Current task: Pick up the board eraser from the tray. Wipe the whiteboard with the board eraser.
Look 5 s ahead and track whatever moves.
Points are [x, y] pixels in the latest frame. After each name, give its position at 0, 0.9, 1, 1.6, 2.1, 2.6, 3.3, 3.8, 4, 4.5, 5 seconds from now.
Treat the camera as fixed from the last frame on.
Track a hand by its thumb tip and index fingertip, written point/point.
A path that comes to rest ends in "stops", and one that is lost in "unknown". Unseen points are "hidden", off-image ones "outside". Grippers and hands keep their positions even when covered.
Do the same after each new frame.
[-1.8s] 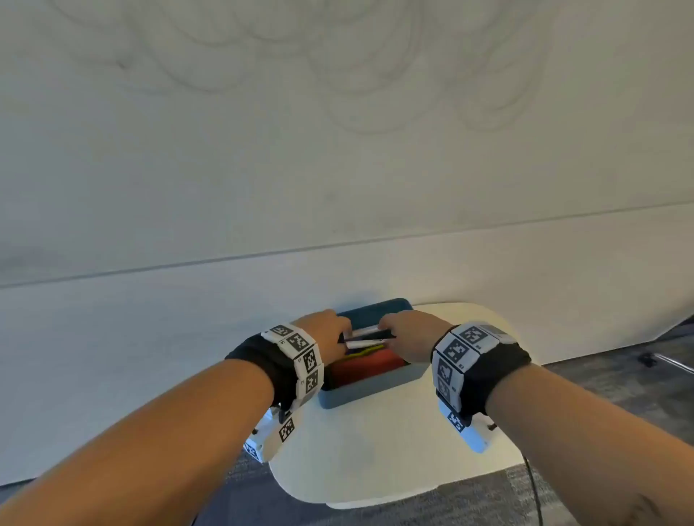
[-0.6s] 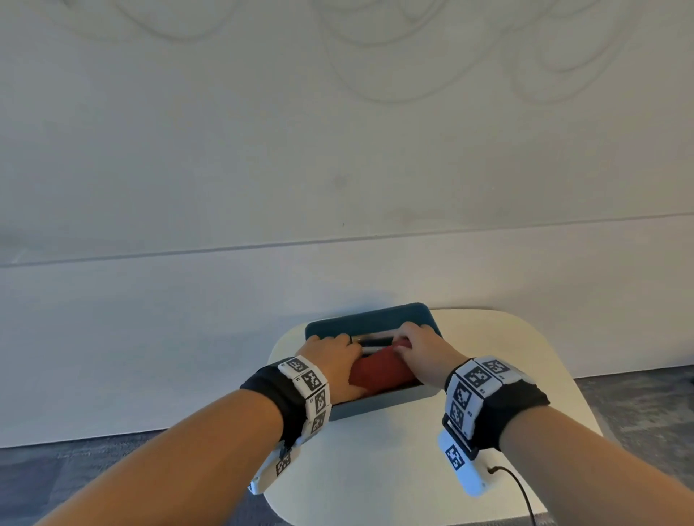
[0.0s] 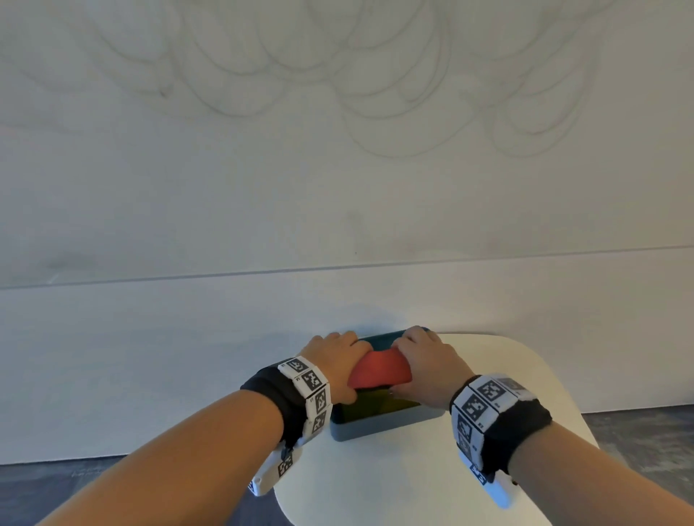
red board eraser: [380, 369] [343, 207] [338, 159] outside hidden hidden outside outside outside outside outside
left hand: [354, 392]/[369, 351] [329, 196]/[330, 152] [313, 133]/[316, 91] outside unknown
right hand: [384, 391]/[391, 351] [350, 244]/[359, 185] [346, 204]/[359, 142] outside unknown

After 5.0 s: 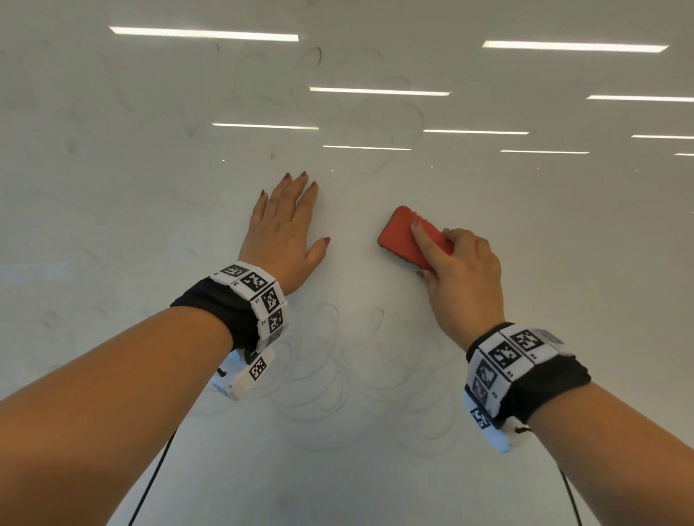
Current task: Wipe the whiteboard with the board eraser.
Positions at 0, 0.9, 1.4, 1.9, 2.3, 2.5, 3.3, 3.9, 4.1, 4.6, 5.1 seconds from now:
red board eraser: [416, 239] [414, 303] [395, 346] [443, 294] [418, 341] [410, 362] [412, 372] [411, 428] [443, 381] [412, 477] [417, 330]
left hand: [323, 234]/[309, 183] [325, 275]/[312, 224] [326, 276]/[310, 225] [324, 275]/[309, 224] [326, 276]/[311, 225] [326, 275]/[310, 226] [346, 325]/[334, 272] [351, 347]/[339, 293] [351, 346]/[339, 291] [351, 347]/[339, 293] [344, 334]/[335, 283]
right hand: [423, 268]/[421, 225] [433, 321]/[417, 286] [424, 372]/[394, 336] [455, 321]/[447, 281] [435, 364]/[421, 329] [429, 383]/[408, 349] [437, 395]/[413, 362] [438, 445]/[407, 416] [461, 402]/[448, 370] [441, 495]/[405, 471] [426, 360]/[421, 321]

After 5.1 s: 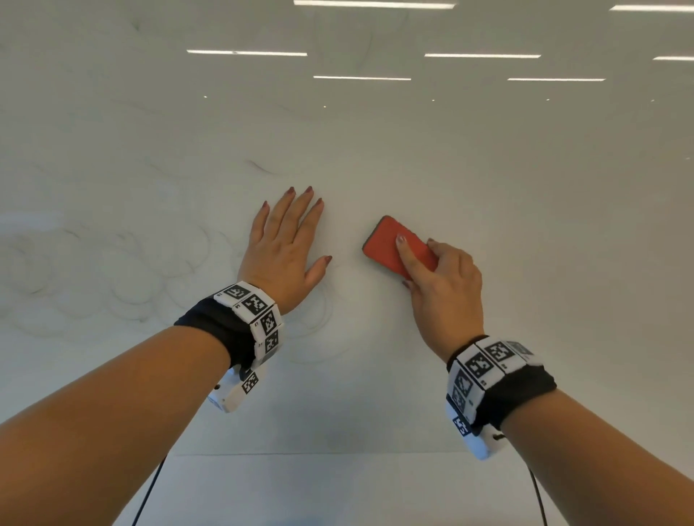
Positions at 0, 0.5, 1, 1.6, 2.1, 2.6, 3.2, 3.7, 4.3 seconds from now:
red board eraser: [400, 248] [365, 323] [397, 189] [320, 268] [349, 201] [300, 310] [337, 257] [290, 316] [324, 208]
left hand: [326, 254]/[315, 202] [315, 236]/[304, 187] [288, 207]/[276, 157] [269, 206]/[263, 158] [264, 205]/[257, 157] [257, 211]/[251, 164] [258, 210]/[251, 163] [256, 212]/[251, 164] [250, 200]/[242, 153]
right hand: [409, 278]/[404, 239] [401, 337]/[358, 314] [408, 222]/[401, 177] [349, 293]/[314, 258] [356, 236]/[353, 191] [329, 335]/[292, 303] [356, 280]/[335, 250] [322, 335]/[281, 312] [344, 235]/[324, 200]

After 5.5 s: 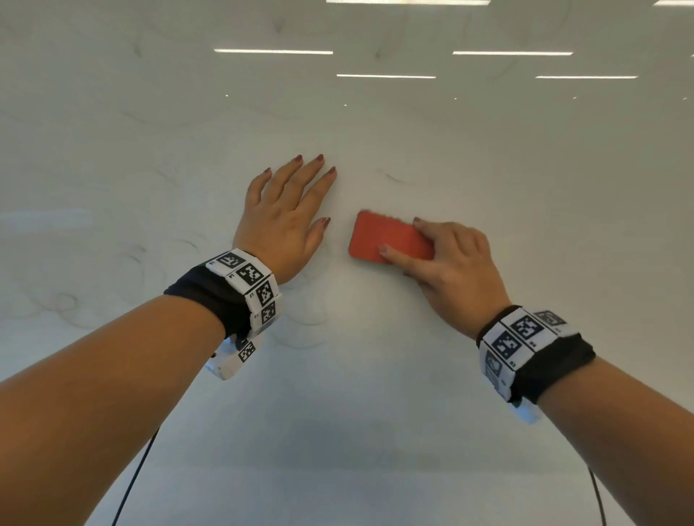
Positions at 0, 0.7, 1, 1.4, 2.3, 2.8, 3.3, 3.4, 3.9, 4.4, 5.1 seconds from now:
red board eraser: [391, 240] [351, 271] [331, 359] [352, 238] [333, 244] [311, 234] [274, 337] [279, 285] [278, 294] [288, 284] [235, 279]
left hand: [322, 215]/[326, 170] [310, 219]/[314, 173] [298, 222]/[299, 175] [277, 223]/[280, 176] [261, 222]/[272, 182] [225, 215]/[235, 173] [225, 217]/[235, 175] [224, 215]/[235, 175] [222, 215]/[233, 173] [224, 218]/[232, 173] [160, 218]/[168, 177]
right hand: [414, 263]/[388, 241] [367, 303]/[346, 271] [366, 374]/[324, 362] [367, 271]/[348, 239] [354, 275]/[327, 243] [324, 272]/[305, 233] [308, 354]/[267, 338] [310, 309]/[272, 285] [312, 320]/[271, 296] [321, 308]/[282, 285] [254, 316]/[226, 280]

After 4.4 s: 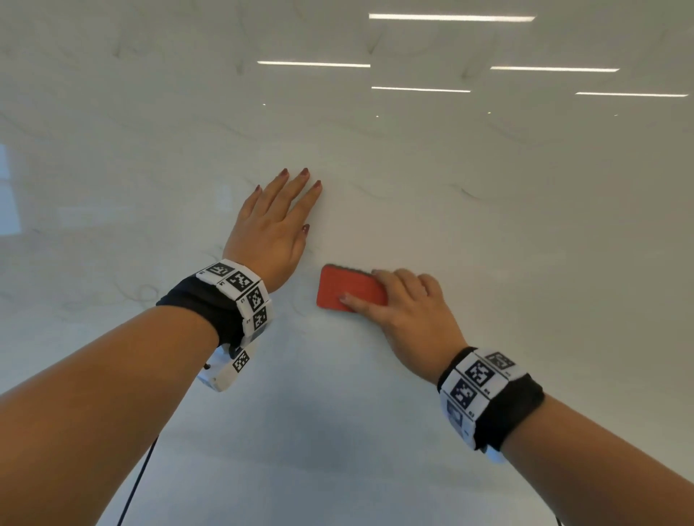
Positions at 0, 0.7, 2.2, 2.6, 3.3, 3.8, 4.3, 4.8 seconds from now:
red board eraser: [355, 290] [304, 282] [277, 296] [292, 258] [296, 231] [329, 198] [359, 172] [374, 130]
left hand: [301, 224]/[312, 182] [243, 221]/[253, 183] [234, 223]/[252, 186] [237, 223]/[253, 186] [274, 250]/[279, 195] [309, 221]/[317, 186] [338, 199]/[347, 159] [358, 166]/[358, 118]
right hand: [385, 316]/[350, 291] [319, 319]/[298, 282] [310, 322]/[268, 296] [309, 297]/[284, 257] [322, 261]/[312, 225] [384, 273]/[390, 238] [388, 297]/[387, 255] [390, 301]/[385, 265]

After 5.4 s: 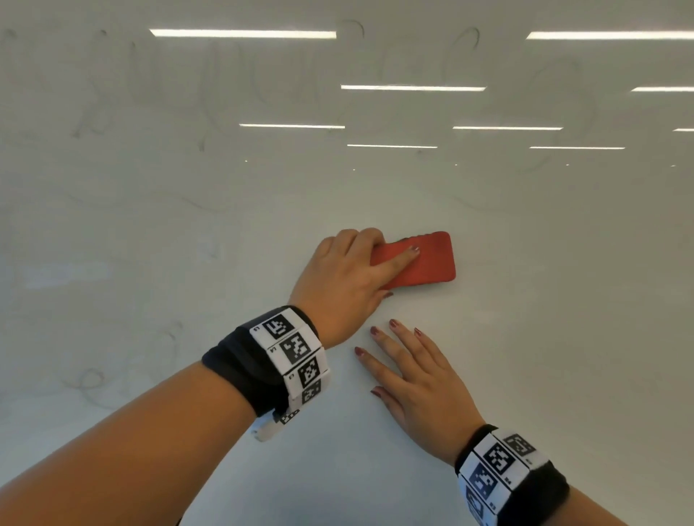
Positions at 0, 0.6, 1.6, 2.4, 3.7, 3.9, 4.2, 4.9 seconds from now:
red board eraser: [412, 260] [385, 172] [479, 255] [494, 193] [492, 98] [467, 73] [525, 111] [498, 70]
left hand: [386, 291]/[405, 243] [373, 210]/[371, 157] [453, 287]/[472, 235] [473, 232]/[480, 182] [478, 134]/[481, 75] [457, 111]/[455, 51] [509, 145]/[515, 89] [489, 108]/[489, 48]
right hand: [377, 386]/[362, 348] [393, 392]/[373, 354] [463, 380]/[457, 333] [474, 382]/[461, 337] [512, 308]/[502, 265] [512, 310]/[502, 266] stops

